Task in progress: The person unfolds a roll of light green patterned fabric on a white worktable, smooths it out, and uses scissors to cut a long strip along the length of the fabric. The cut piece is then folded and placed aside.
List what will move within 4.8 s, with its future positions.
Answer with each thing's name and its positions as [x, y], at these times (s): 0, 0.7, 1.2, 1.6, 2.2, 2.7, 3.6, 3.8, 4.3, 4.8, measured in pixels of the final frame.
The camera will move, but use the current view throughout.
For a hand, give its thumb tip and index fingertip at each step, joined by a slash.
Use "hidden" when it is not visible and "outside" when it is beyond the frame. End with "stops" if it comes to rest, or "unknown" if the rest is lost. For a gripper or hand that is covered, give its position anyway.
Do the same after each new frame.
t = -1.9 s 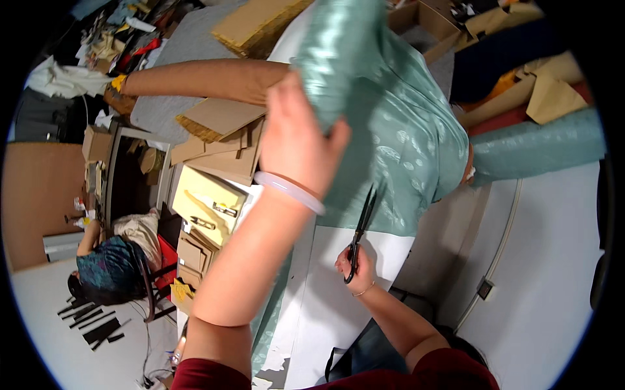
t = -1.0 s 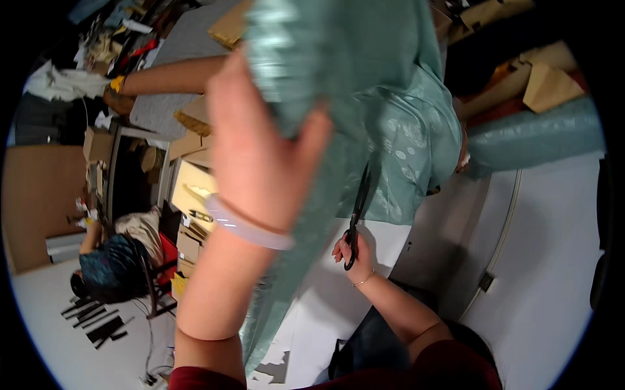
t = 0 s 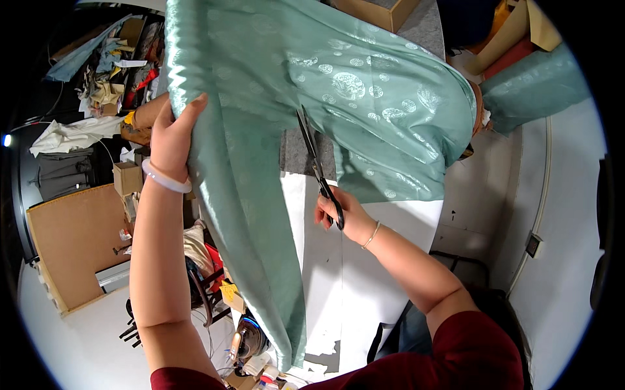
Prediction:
black tailor's scissors: [318, 171] [315, 171] [312, 145] [305, 144] [304, 144] [302, 147] [296, 132] [293, 137] [283, 117] [282, 122]
roll of light green satin fabric: [195, 136] [182, 145] [181, 146] [178, 149] [177, 150] [176, 153] [172, 156] [171, 158] [171, 160] [163, 163]
left hand: [202, 97]/[203, 94] [174, 109]/[189, 103] [172, 115]/[189, 110] [168, 125]/[187, 121] [166, 130]/[185, 126] [165, 132]/[186, 127] [160, 140]/[181, 133] [158, 141]/[180, 135] [158, 148]/[180, 141] [152, 152]/[174, 143]
right hand: [317, 197]/[322, 208] [312, 192]/[319, 202] [319, 163]/[317, 182] [311, 162]/[310, 181] [312, 161]/[310, 183] [307, 164]/[310, 187] [299, 150]/[302, 170] [295, 154]/[301, 174] [288, 130]/[290, 155] [282, 139]/[292, 162]

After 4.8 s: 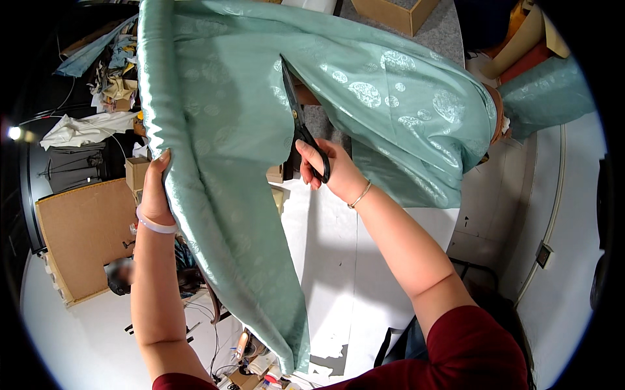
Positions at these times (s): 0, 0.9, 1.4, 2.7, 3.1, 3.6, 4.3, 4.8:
black tailor's scissors: [299, 123] [296, 106] [370, 196] [406, 210] [408, 204] [406, 210] [480, 346] [537, 336]
roll of light green satin fabric: [176, 161] [148, 179] [234, 117] [273, 258] stops
green satin piece with white backing: [405, 187] [405, 187] [405, 187] [405, 187] [414, 217] [406, 245] [363, 264] [378, 208]
left hand: [163, 151]/[187, 142] [130, 192]/[161, 170] [240, 93]/[220, 82] [369, 364]/[353, 362] [373, 366]/[360, 365] [344, 388]/[338, 386] [265, 380]/[257, 377] [368, 350]/[346, 338]
right hand: [299, 141]/[308, 165] [308, 119]/[303, 153] [358, 226]/[360, 228] [402, 215]/[398, 228] [402, 197]/[401, 212] [398, 205]/[403, 219] [465, 356]/[469, 348] [523, 348]/[522, 340]

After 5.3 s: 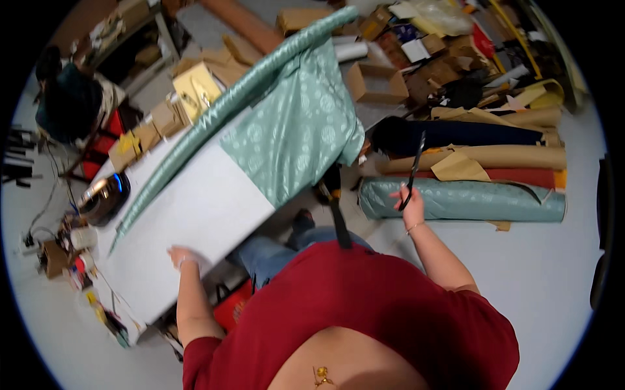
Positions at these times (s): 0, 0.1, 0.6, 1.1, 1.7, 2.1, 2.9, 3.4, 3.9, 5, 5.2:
black tailor's scissors: [413, 173] [424, 169] [430, 159] [439, 127] [438, 111] [444, 100] [389, 73] [360, 70] [364, 60] [382, 67] [384, 75]
green satin piece with white backing: [249, 171] [248, 179] [249, 187] [249, 180] [250, 184] [256, 178] [267, 179] [276, 157] [271, 168] [284, 170] [285, 171]
left hand: [188, 245]/[175, 245] [208, 239]/[192, 234] [233, 230]/[212, 224] [232, 219]/[215, 226] [268, 216]/[254, 236] [266, 202]/[251, 221] [355, 131]/[349, 132] [337, 98]/[336, 96] [373, 102]/[374, 111] [370, 83]/[364, 87] [377, 80]/[376, 87]
right hand: [405, 187]/[402, 195] [415, 177]/[412, 185] [422, 164]/[417, 173] [432, 139]/[430, 145] [436, 119]/[432, 127] [441, 111]/[438, 118] [393, 86]/[395, 87] [363, 80]/[362, 87] [358, 76]/[362, 76] [393, 87]/[393, 81] [398, 89]/[397, 84]

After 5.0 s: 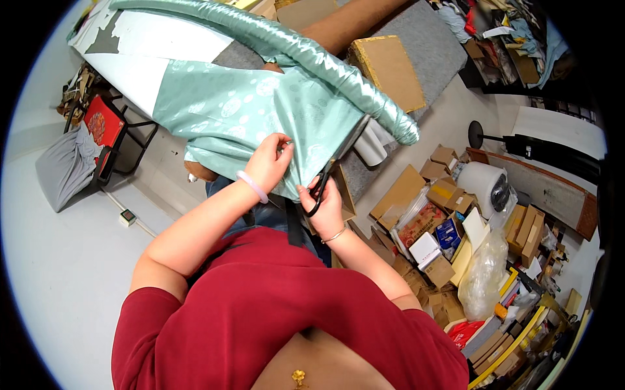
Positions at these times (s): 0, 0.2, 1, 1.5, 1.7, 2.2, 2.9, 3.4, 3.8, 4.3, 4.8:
black tailor's scissors: [332, 164] [314, 168] [412, 112] [439, 113] [447, 114] [444, 122] [380, 156] [374, 156] [368, 150] [366, 151] [357, 146]
green satin piece with white backing: [215, 107] [217, 109] [217, 108] [212, 111] [216, 112] [220, 122] [233, 121] [227, 122] stops
left hand: [292, 150]/[288, 144] [312, 164]/[305, 167] [325, 145]/[305, 123] [331, 112]/[323, 107] [330, 117]/[323, 114] [337, 156]/[334, 149] [327, 166]/[326, 159] [327, 170]/[326, 162] stops
right hand: [298, 188]/[311, 187] [294, 195]/[306, 192] [395, 134]/[417, 119] [422, 112]/[419, 114] [437, 103]/[428, 100] [432, 134]/[429, 142] [393, 161]/[403, 182] [386, 158]/[397, 179] [378, 152]/[394, 171] [375, 161]/[392, 173] [368, 149]/[383, 168]

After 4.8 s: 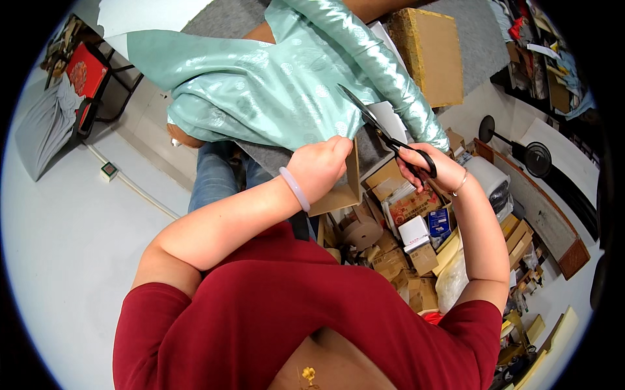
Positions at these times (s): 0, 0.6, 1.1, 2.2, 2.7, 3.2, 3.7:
black tailor's scissors: [387, 137] [383, 132] [373, 115] [348, 81] [338, 72] [332, 69] [328, 66]
green satin piece with white backing: [223, 78] [218, 77] [218, 75] [212, 71] [208, 70] [205, 70] [201, 72]
left hand: [341, 158]/[344, 152] [340, 159]/[344, 154] [343, 161]/[346, 155] [344, 173]/[348, 163] [341, 176]/[346, 168] [339, 178]/[343, 169] [336, 180]/[340, 171]
right hand: [400, 146]/[409, 171] [395, 146]/[406, 167] [386, 130]/[400, 154] [362, 85]/[378, 118] [347, 81]/[371, 108] [340, 72]/[363, 102] [334, 74]/[360, 97]

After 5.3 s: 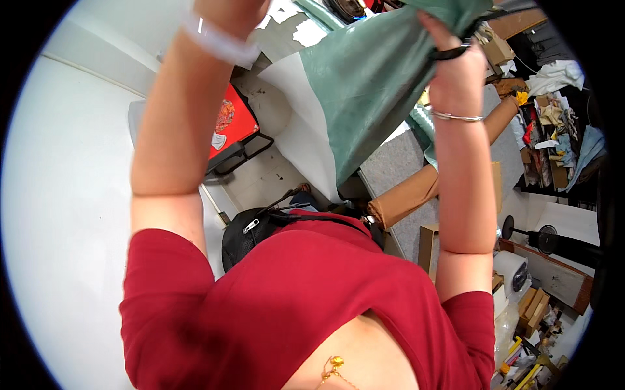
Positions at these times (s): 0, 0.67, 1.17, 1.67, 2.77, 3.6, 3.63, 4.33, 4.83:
black tailor's scissors: [474, 29] hidden hidden [576, 236] [557, 209] [473, 138] [475, 119] [340, 38] [403, 154]
green satin piece with white backing: [352, 97] [455, 170] [458, 194] [379, 56] [383, 39] [345, 62] [344, 58] [318, 48] [338, 70]
left hand: outside [313, 89]/[320, 74] outside unknown

